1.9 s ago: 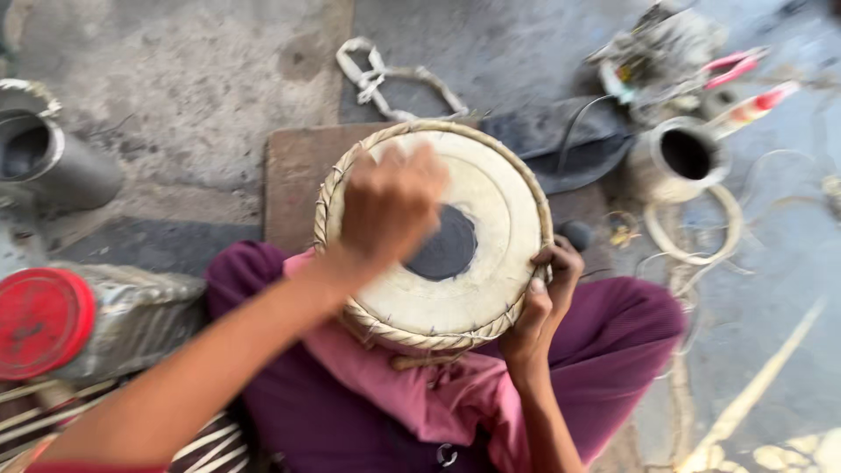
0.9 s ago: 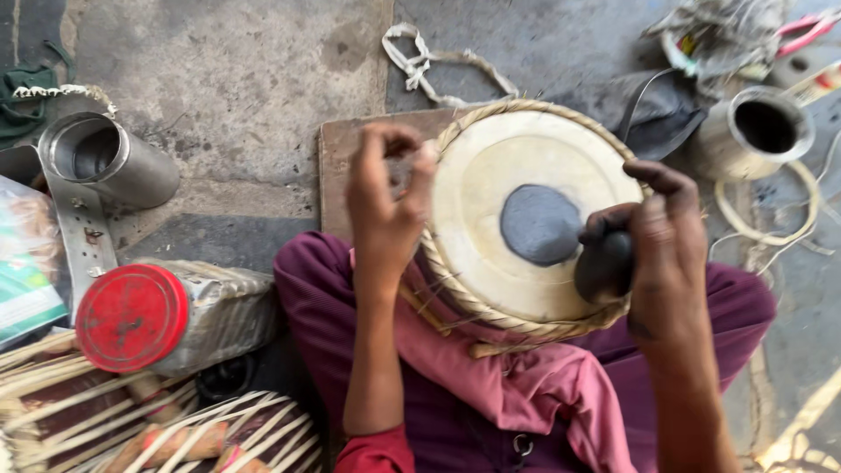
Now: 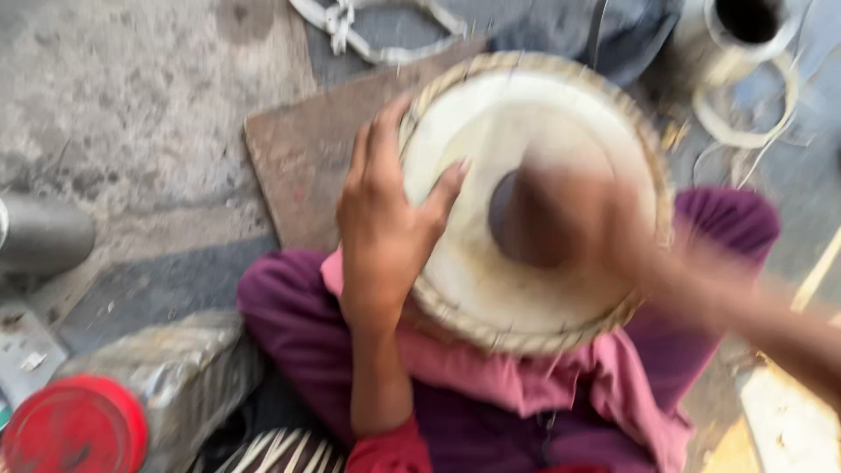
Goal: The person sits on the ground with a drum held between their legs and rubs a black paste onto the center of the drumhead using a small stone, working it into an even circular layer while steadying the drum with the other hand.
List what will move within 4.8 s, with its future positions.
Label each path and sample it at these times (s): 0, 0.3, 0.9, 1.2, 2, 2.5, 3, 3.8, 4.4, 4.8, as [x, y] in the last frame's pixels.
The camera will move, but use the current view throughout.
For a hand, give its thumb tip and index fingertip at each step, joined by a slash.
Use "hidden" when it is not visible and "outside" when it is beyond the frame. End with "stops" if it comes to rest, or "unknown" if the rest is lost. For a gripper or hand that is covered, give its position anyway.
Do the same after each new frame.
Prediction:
smooth black rubbing stone: [573, 158] [560, 131] [587, 58] hidden hidden hidden [592, 106] [585, 112] [583, 111] [575, 113]
left hand: [460, 168]/[402, 103] [459, 166]/[399, 103] [453, 161]/[400, 112] [450, 158]/[405, 121] [437, 171]/[400, 145] [440, 168]/[402, 148] [436, 164]/[405, 147] [437, 164]/[409, 147] [432, 172]/[418, 145] [540, 246]/[502, 173]
right hand: [502, 284]/[494, 250] [514, 193]/[517, 160] [499, 193]/[511, 152] [496, 184]/[512, 140] [510, 424]/[493, 342] [516, 183]/[551, 113] [610, 116]/[580, 86] [623, 100]/[577, 85] [620, 81]/[582, 81] [590, 72]/[568, 82]

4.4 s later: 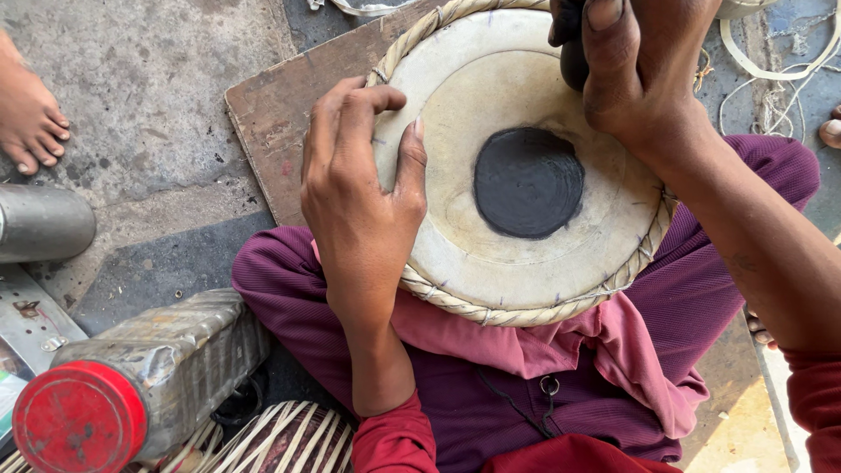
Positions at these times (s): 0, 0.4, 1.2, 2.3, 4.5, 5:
tabla drum with cream head and black center: [519, 160] [512, 162] [511, 158] [459, 148] [403, 128] [416, 130]
left hand: [411, 137]/[391, 108] [532, 211]/[488, 134] [528, 263]/[475, 261] [453, 71]/[438, 55] [472, 79]/[472, 54] [500, 72]/[502, 32]
right hand: [615, 15]/[576, 19] [580, 6]/[560, 21] [436, 162]/[401, 111] [623, 64]/[545, 58] [592, 137]/[617, 115] [595, 116]/[618, 103]

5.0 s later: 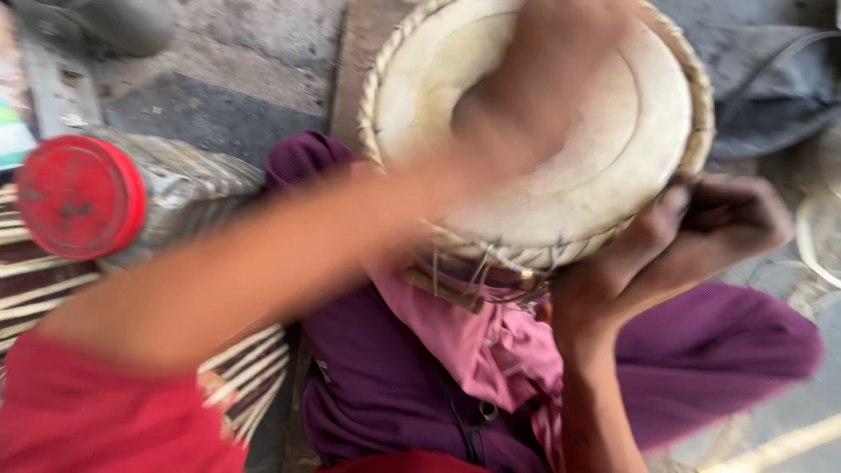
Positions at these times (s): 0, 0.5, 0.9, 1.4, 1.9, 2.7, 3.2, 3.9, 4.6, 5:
tabla drum with cream head and black center: [536, 125] [538, 122] [548, 161] [596, 206] [589, 204] [616, 204] [649, 185] [661, 179] [656, 188] [684, 176]
smooth black rubbing stone: hidden hidden hidden [597, 219] [731, 264] [726, 181] [633, 255] hidden hidden hidden
left hand: [622, 122]/[646, 89] [510, 23]/outside [528, 104]/[539, 90] [621, 240]/[598, 212] [493, 269]/[454, 202] [550, 326]/[542, 247] [584, 304]/[571, 234] [579, 262]/[576, 174] [568, 247]/[584, 179] [588, 244]/[591, 177]
right hand: [685, 207]/[709, 208] [688, 199]/[728, 195] [727, 251]/[755, 257] [645, 242]/[676, 187] outside/[827, 209] [831, 105]/[746, 135] [675, 166]/[682, 160] [712, 117]/[727, 110] [808, 73]/[836, 60] [732, 109]/[739, 86]

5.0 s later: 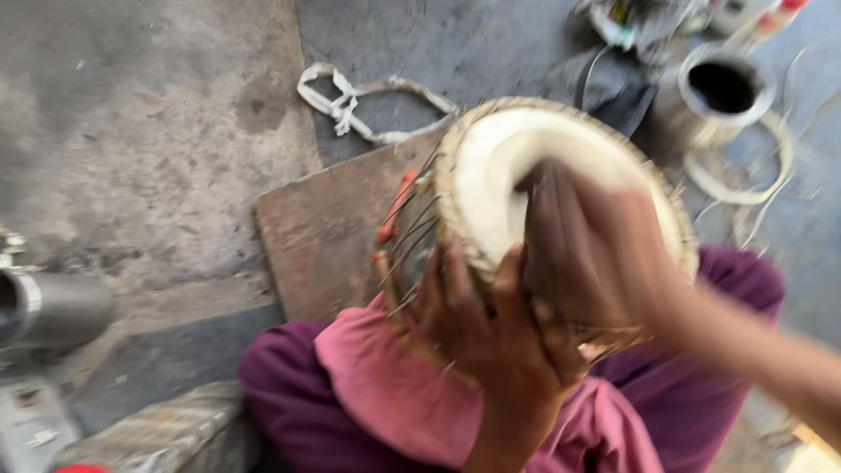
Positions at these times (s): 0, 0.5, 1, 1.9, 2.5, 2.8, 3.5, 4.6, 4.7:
tabla drum with cream head and black center: [559, 226] [542, 264] [555, 226] [558, 217] [544, 222] [537, 229] [503, 275] [495, 279] [496, 278]
smooth black rubbing stone: hidden hidden hidden [574, 216] hidden hidden [659, 216] hidden hidden
left hand: [525, 317]/[496, 258] [513, 348]/[487, 283] [523, 309]/[504, 251] [516, 280]/[510, 227] [502, 262]/[512, 206] [476, 277]/[481, 228] [400, 386]/[410, 329] [421, 373]/[420, 335] [441, 361]/[428, 318]
right hand: [564, 151]/[559, 133] [578, 73]/[586, 82] [542, 201]/[559, 189] [608, 159]/[601, 156] [632, 74]/[639, 45] [619, 46]/[630, 11] [732, 158]/[658, 160] [681, 167]/[617, 180] [679, 167]/[618, 180]

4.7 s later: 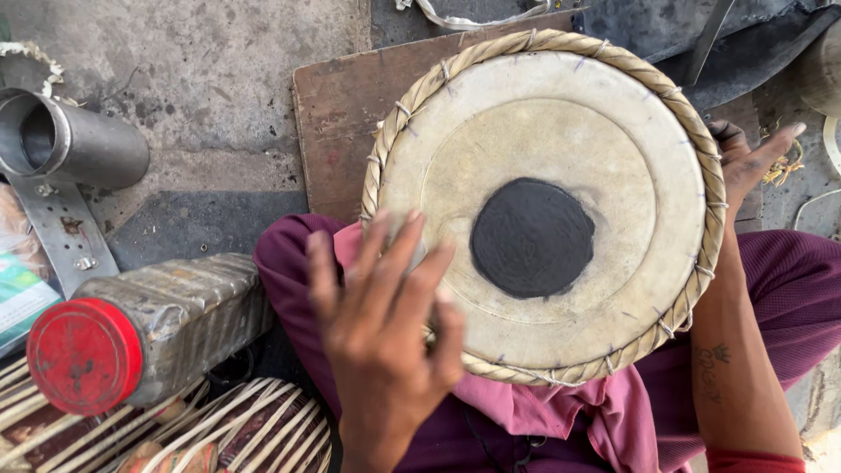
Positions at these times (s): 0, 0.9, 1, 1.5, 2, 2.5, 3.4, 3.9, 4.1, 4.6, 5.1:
tabla drum with cream head and black center: [544, 208] [541, 209] [545, 210] [536, 210] [473, 200] [447, 183] [485, 182] [483, 186] [469, 183] [469, 179] [483, 194]
smooth black rubbing stone: hidden [710, 246] [615, 253] [517, 180] hidden hidden hidden hidden hidden hidden hidden
left hand: [457, 284]/[454, 236] [595, 388]/[589, 273] [588, 350]/[552, 241] [559, 234]/[561, 211] [559, 163]/[545, 135] [489, 169]/[471, 149] [515, 117]/[497, 100] outside [555, 85]/[539, 71] [616, 162]/[604, 152] [397, 6]/[380, 2]
right hand: [815, 122]/[724, 126] [754, 144]/[723, 132] [699, 163]/[634, 126] [776, 218]/[774, 119] [661, 178]/[656, 111] [602, 168]/[606, 109] [659, 190]/[667, 132] [659, 174]/[651, 116] [652, 179]/[643, 120] [648, 204]/[661, 146] [634, 221]/[637, 167]

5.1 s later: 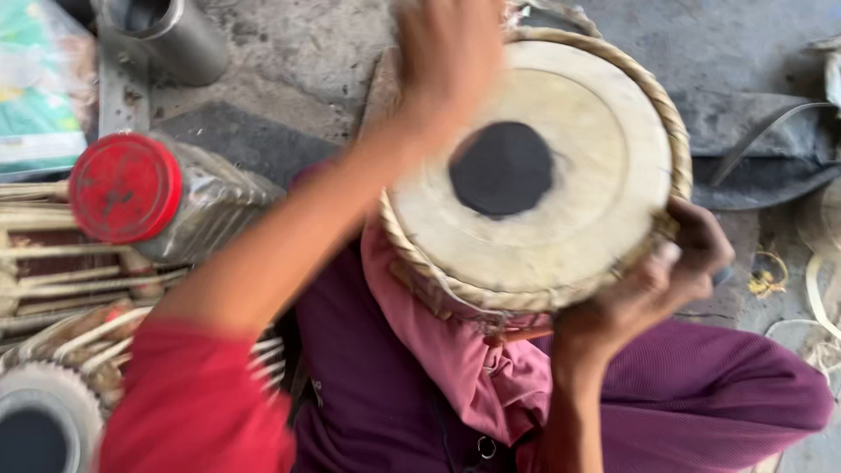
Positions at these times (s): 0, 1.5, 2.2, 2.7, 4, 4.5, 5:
tabla drum with cream head and black center: [532, 173] [530, 170] [515, 146] [525, 159] [576, 206] [596, 217] [614, 236]
smooth black rubbing stone: hidden hidden hidden hidden [655, 281] [747, 222] [694, 261]
right hand: [649, 240]/[662, 205] [666, 248]/[677, 221] [641, 226]/[658, 204] [674, 201]/[668, 179] [679, 257]/[705, 237] [769, 191]/outside outside/[760, 129]

